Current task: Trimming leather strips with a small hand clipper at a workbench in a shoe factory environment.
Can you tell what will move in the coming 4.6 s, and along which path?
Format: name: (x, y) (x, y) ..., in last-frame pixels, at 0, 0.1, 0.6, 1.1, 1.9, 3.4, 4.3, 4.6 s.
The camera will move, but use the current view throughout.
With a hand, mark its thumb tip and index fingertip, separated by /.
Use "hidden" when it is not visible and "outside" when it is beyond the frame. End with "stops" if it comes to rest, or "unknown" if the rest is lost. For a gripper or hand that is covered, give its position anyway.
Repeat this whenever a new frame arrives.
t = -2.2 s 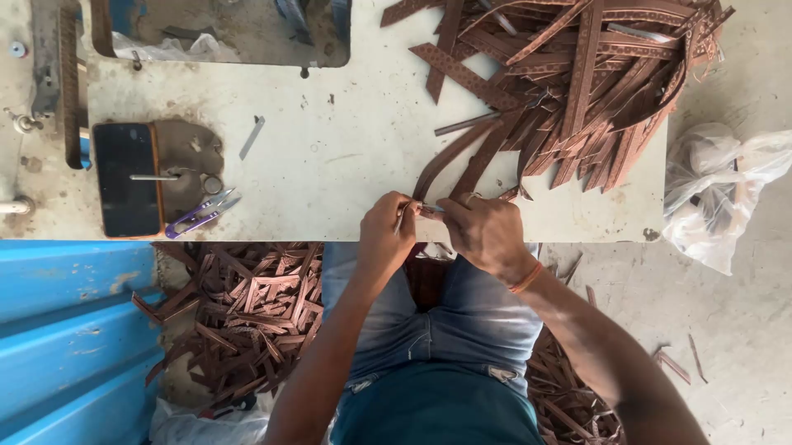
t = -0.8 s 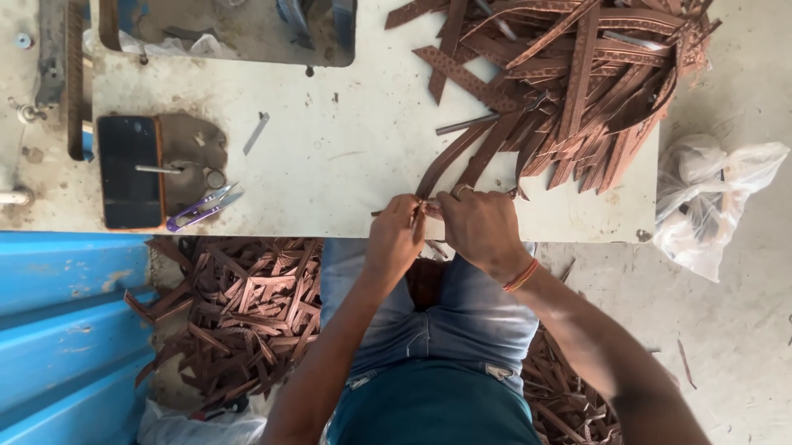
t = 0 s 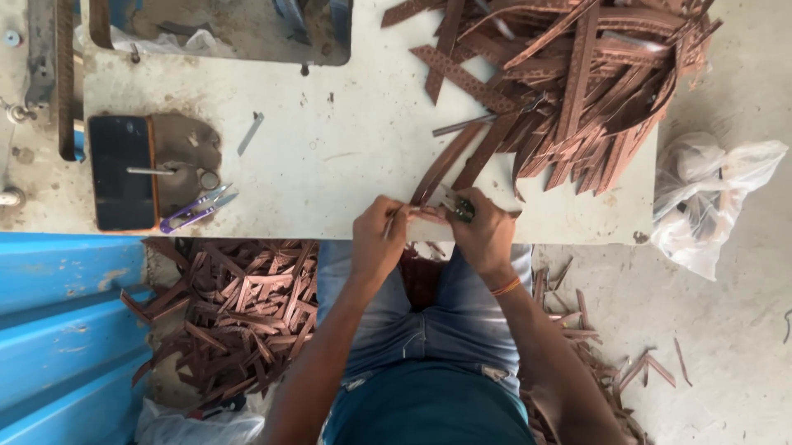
small dark-handled thread clipper: (457, 205) (452, 206) (455, 205) (434, 215) (430, 210) (428, 213) (437, 231) (340, 318)
brown V-shaped leather strap: (432, 177) (429, 173) (430, 172) (429, 172) (429, 170) (426, 174) (417, 190) (250, 293)
left hand: (405, 209)/(400, 212) (407, 209)/(401, 213) (418, 203)/(416, 203) (408, 206)/(410, 204) (413, 206)/(410, 205) (409, 222)/(408, 215) (419, 267)/(420, 267) (428, 262)/(427, 250)
right hand: (445, 208)/(458, 195) (442, 208)/(455, 197) (442, 210)/(456, 195) (440, 216)/(437, 208) (441, 209)/(433, 206) (433, 214)/(431, 207) (432, 229)/(440, 218) (350, 313)/(324, 285)

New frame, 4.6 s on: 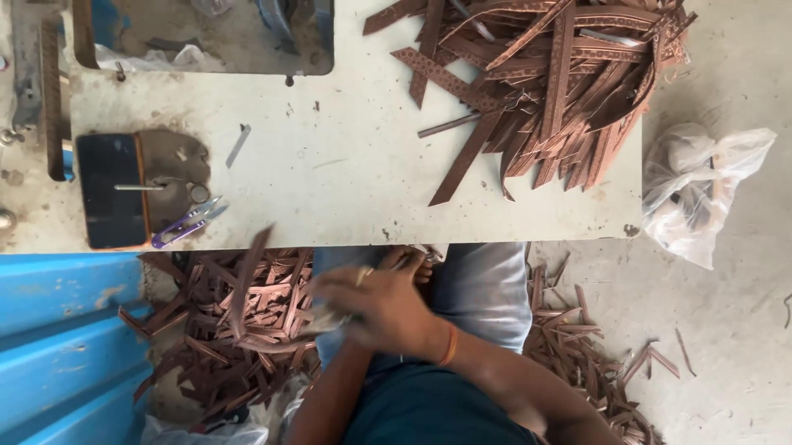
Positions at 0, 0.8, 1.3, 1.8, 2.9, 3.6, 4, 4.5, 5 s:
small dark-handled thread clipper: (332, 321) (485, 199) (451, 215) (428, 200) (419, 215) (410, 213) stops
brown V-shaped leather strap: (449, 84) (436, 141) (389, 184) (396, 174) (405, 171) stops
left hand: (423, 265)/(421, 253) (428, 269)/(426, 262) (404, 249)/(404, 242) (407, 215)/(391, 194) (389, 201)/(387, 202) (391, 203)/(387, 205) (385, 203)/(385, 205) stops
right hand: (342, 317)/(314, 289) (486, 178)/(469, 166) (440, 215)/(446, 199) (429, 204)/(434, 192) (422, 221)/(422, 204) (417, 212)/(415, 208) stops

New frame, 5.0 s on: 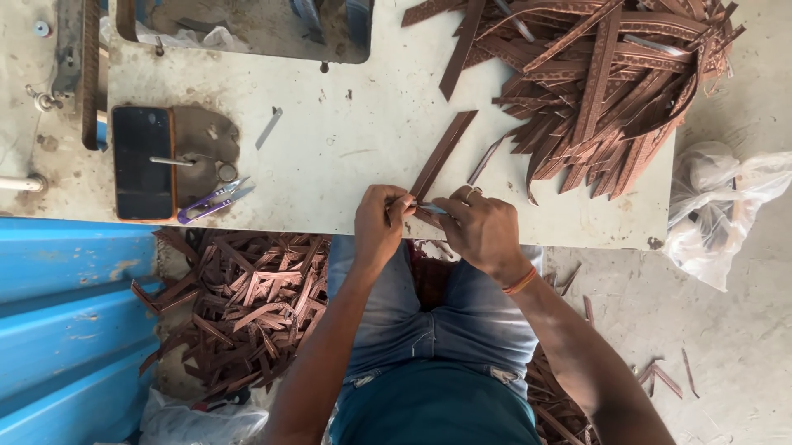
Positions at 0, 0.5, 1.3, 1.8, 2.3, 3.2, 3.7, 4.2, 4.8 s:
small dark-handled thread clipper: (434, 209) (430, 210) (447, 222) (428, 212) (435, 216) (451, 220) (432, 213) (440, 213) (452, 215)
right hand: (437, 213)/(436, 204) (438, 214)/(438, 210) (440, 227)/(452, 209) (429, 215)/(430, 203) (436, 221)/(437, 207) (437, 227)/(452, 204) (432, 220)/(437, 209) (442, 217)/(445, 208) (441, 218)/(453, 200)

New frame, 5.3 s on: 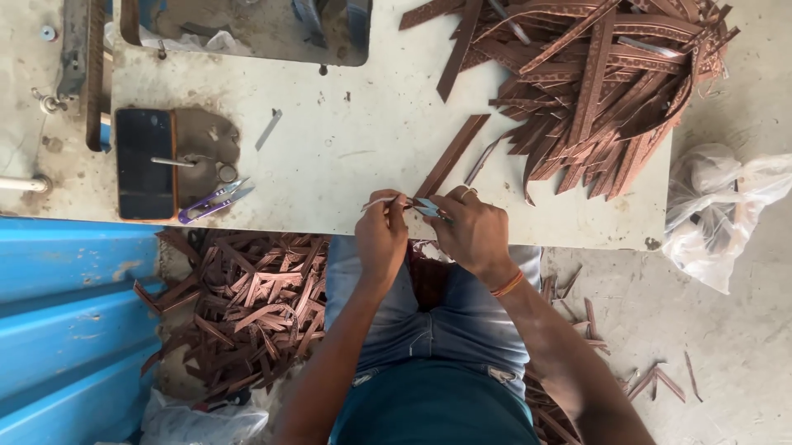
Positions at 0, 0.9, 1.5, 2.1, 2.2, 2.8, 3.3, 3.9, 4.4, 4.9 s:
small dark-handled thread clipper: (431, 209) (436, 237) (389, 282) (606, 97) (583, 92) (486, 167) (462, 185) (462, 210) (465, 211) (475, 211)
brown V-shaped leather strap: (438, 173) (417, 186) (364, 223) hidden hidden hidden hidden hidden hidden hidden
brown V-shaped leather strap: (592, 74) (592, 74) (592, 74) (599, 71) (587, 64) (444, 162) (455, 157) (449, 164) (450, 162) (459, 154)
left hand: (400, 197)/(402, 204) (365, 207)/(369, 206) (397, 260)/(400, 254) (440, 273)/(437, 265) (438, 274)/(436, 266) (474, 315)/(475, 311) (434, 202)/(420, 192) (431, 201)/(427, 204) (438, 199)/(431, 198) (451, 198)/(440, 184)
right hand: (428, 218)/(432, 200) (426, 240)/(436, 228) (390, 286)/(379, 262) (584, 97)/(603, 90) (569, 101)/(588, 95) (475, 158)/(471, 150) (457, 189)/(462, 179) (453, 215)/(461, 206) (455, 214)/(464, 200) (456, 213)/(476, 203)

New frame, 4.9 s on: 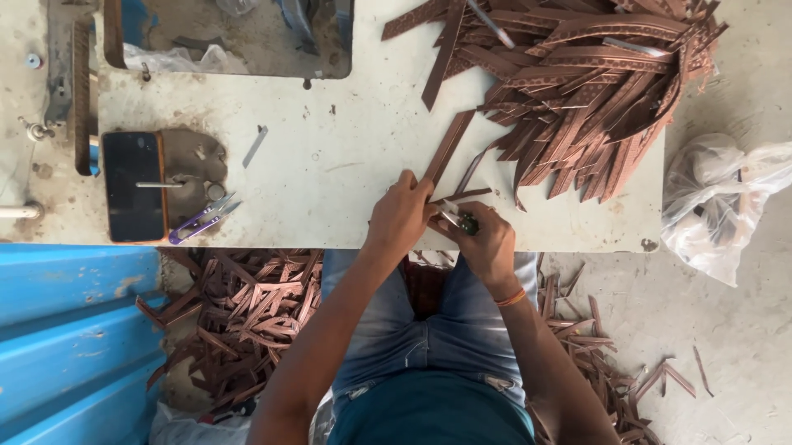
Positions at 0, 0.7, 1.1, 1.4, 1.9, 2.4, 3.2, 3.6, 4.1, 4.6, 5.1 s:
small dark-handled thread clipper: (459, 219) (449, 219) (436, 225) (429, 221) (424, 221) (428, 219) (425, 222) (418, 222) (416, 218) (413, 216) (409, 219)
brown V-shaped leather strap: (439, 163) (421, 179) (417, 177) (419, 179) (415, 177) (420, 177) (403, 179) stops
left hand: (435, 206)/(424, 193) (410, 215)/(408, 218) (404, 215)/(404, 214) (405, 216)/(405, 216) (404, 215)/(404, 216) (403, 217)/(404, 216) (399, 220)/(395, 218) (389, 215)/(387, 217) stops
right hand: (441, 221)/(460, 211) (444, 222)/(450, 208) (435, 229)/(439, 213) (437, 226)/(436, 215) (433, 222)/(429, 215) (432, 222)/(430, 210) (432, 227)/(429, 213) (427, 226)/(425, 214) (426, 222)/(419, 213) stops

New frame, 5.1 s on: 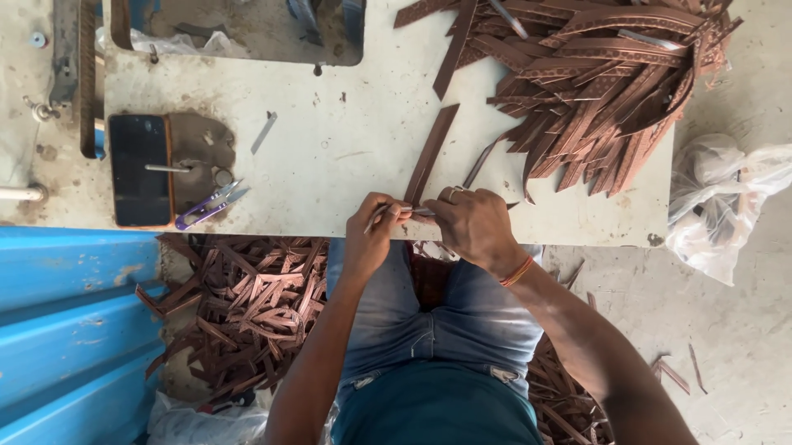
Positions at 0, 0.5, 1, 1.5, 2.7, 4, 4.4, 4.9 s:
small dark-handled thread clipper: (423, 211) (426, 208) (446, 212) (458, 208) (459, 219) (692, 145) (478, 176) (463, 210)
brown V-shaped leather strap: hidden hidden hidden hidden hidden (589, 124) (442, 189) (449, 184)
left hand: (397, 205)/(399, 205) (390, 202)/(395, 204) (392, 202)/(396, 204) (412, 204)/(407, 205) (361, 206)/(369, 207) (457, 285)/(453, 275) (459, 292)/(459, 287) (436, 202)/(435, 186)
right hand: (442, 212)/(430, 206) (435, 213)/(428, 198) (435, 216)/(439, 196) (451, 216)/(456, 197) (458, 216)/(461, 214) (667, 118)/(652, 137) (482, 171)/(472, 159) (455, 205)/(465, 196)

